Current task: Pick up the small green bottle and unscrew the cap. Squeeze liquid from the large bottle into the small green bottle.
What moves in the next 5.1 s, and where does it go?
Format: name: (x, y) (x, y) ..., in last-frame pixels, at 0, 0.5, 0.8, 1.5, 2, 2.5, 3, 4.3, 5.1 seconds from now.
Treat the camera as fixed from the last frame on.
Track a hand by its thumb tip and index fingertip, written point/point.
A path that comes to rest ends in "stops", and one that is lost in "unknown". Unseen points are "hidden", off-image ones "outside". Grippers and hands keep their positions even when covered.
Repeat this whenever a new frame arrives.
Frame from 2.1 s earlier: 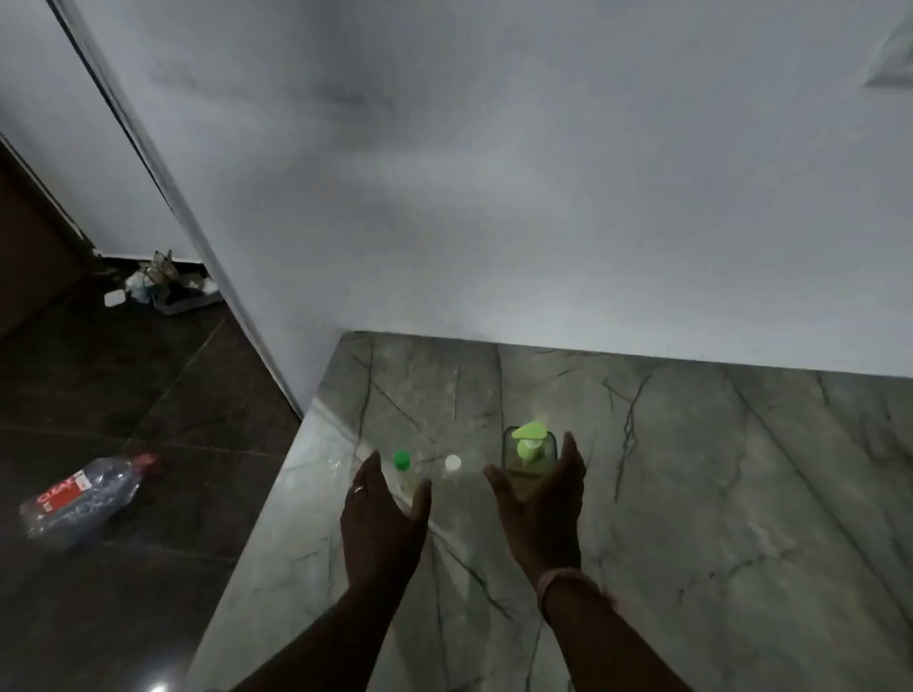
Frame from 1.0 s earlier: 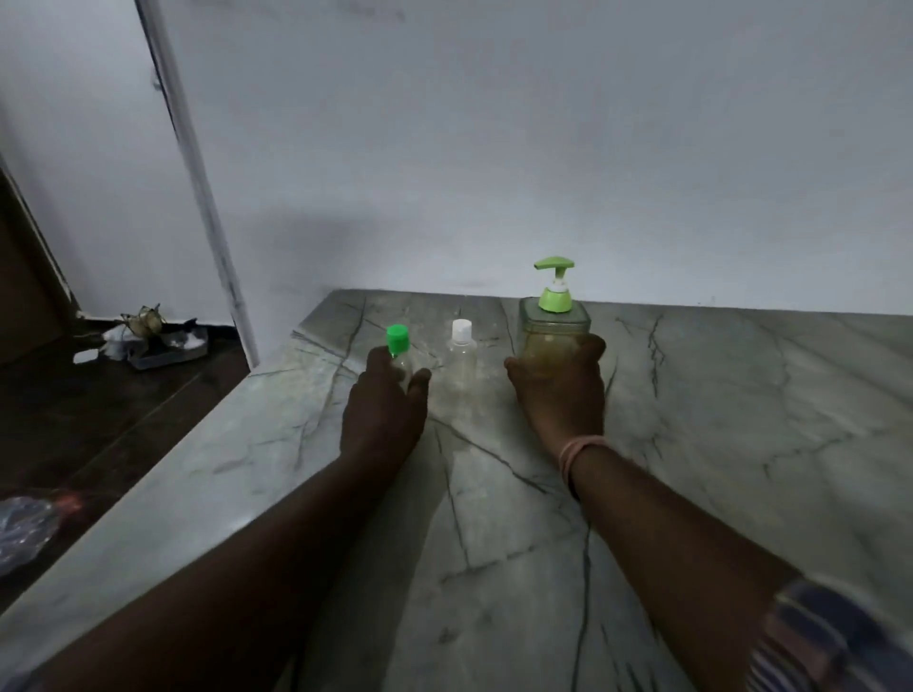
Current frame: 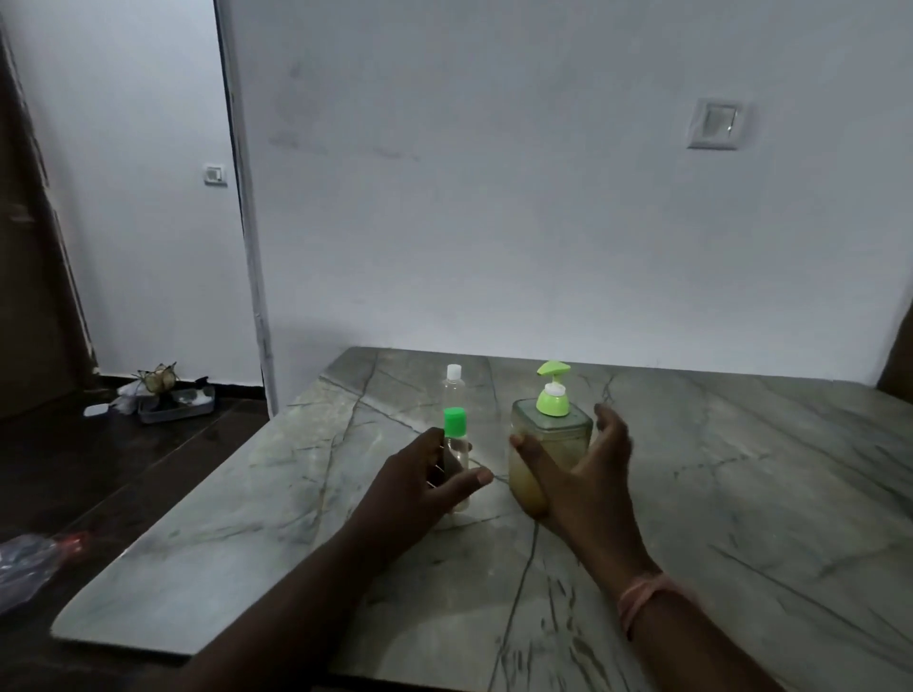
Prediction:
small clear plastic bottle (green-capped): (454, 464) (427, 454) (425, 455) (424, 449) (431, 448) (422, 450) (417, 449) (443, 430) (484, 406)
green bottle cap: (455, 421) (428, 429) (435, 429) (441, 429) (447, 422) (453, 424) (457, 419) (444, 464) hidden
large soap dispenser with green pump: (549, 454) (534, 440) stops
left hand: (490, 471)/(468, 448) (452, 446)/(458, 437) (441, 470)/(443, 474) (439, 461)/(447, 451) (449, 465)/(440, 442) (437, 471)/(439, 451) (432, 463)/(430, 446) (453, 439)/(458, 420) (493, 416)/(496, 393)
right hand: (516, 438)/(590, 402) (419, 406)/(444, 426) (442, 421)/(428, 424) (449, 435)/(425, 414) (458, 432)/(446, 390) (444, 426)/(445, 403) (458, 427)/(450, 405) (577, 271)/(550, 304) (512, 326)/(505, 361)

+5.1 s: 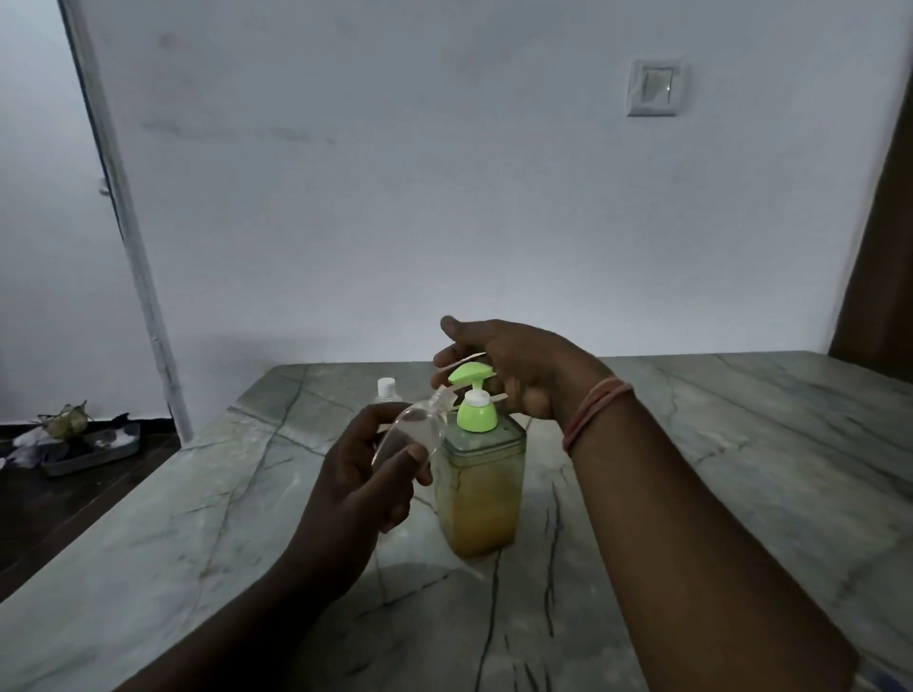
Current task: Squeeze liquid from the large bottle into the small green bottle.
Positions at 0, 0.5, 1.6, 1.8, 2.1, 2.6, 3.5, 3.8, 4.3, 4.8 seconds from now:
left hand: (422, 450)/(427, 415) (414, 443)/(417, 421) (384, 423)/(428, 421) (382, 411)/(428, 415) (370, 404)/(425, 417) (375, 417)/(430, 429) (339, 401)/(430, 414) (344, 398)/(434, 407) (350, 401)/(433, 417) (377, 418)/(438, 426)
right hand: (443, 325)/(439, 370) (423, 347)/(448, 390) (410, 363)/(450, 386) (419, 344)/(464, 376) (412, 342)/(455, 371) (417, 343)/(456, 377) (428, 351)/(445, 366) (430, 353)/(456, 380) (439, 350)/(458, 378) (450, 350)/(458, 376)

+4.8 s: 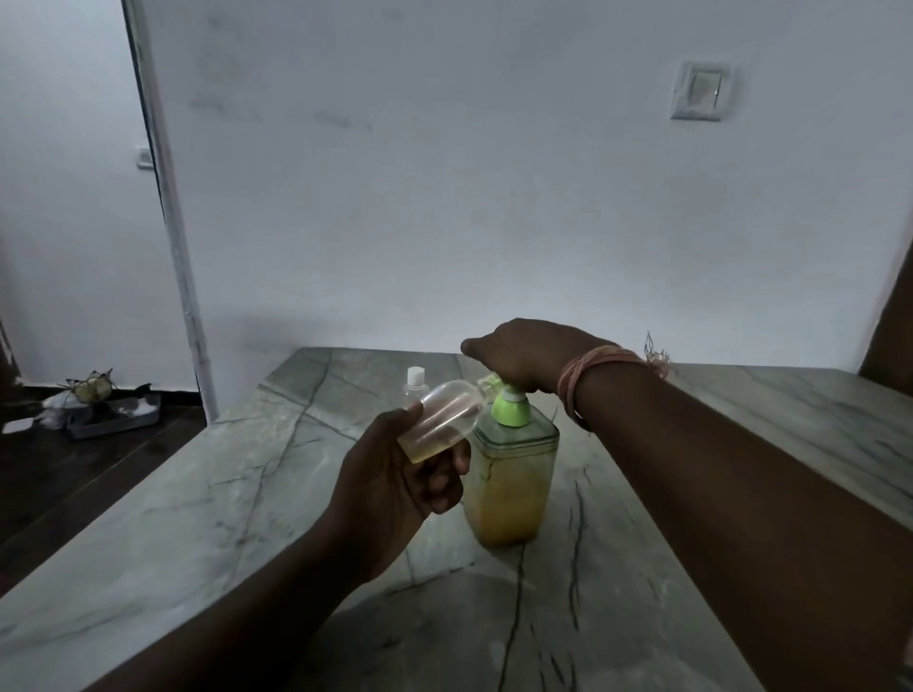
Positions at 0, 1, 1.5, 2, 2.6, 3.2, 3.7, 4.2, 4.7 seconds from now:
left hand: (420, 405)/(475, 418) (416, 397)/(464, 412) (412, 392)/(466, 418) (391, 391)/(462, 417) (382, 387)/(468, 411) (385, 388)/(465, 410) (384, 388)/(465, 410) (387, 392)/(465, 412) (391, 390)/(464, 414)
right hand: (487, 345)/(493, 371) (460, 333)/(499, 347) (473, 341)/(500, 350) (471, 339)/(497, 356) (472, 343)/(496, 354) (467, 341)/(493, 352) (468, 339)/(494, 348) (463, 335)/(492, 346) (468, 336)/(493, 355)

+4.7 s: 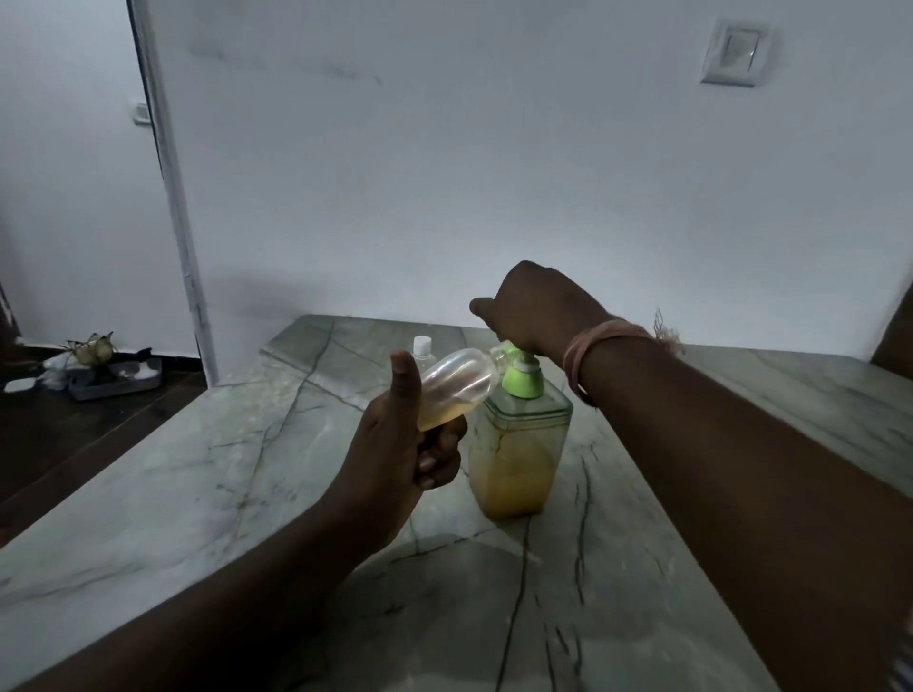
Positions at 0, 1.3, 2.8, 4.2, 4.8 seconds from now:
right hand: (480, 304)/(505, 325) (485, 315)/(506, 326) (495, 274)/(511, 319) (487, 311)/(508, 321) (487, 312)/(505, 329)

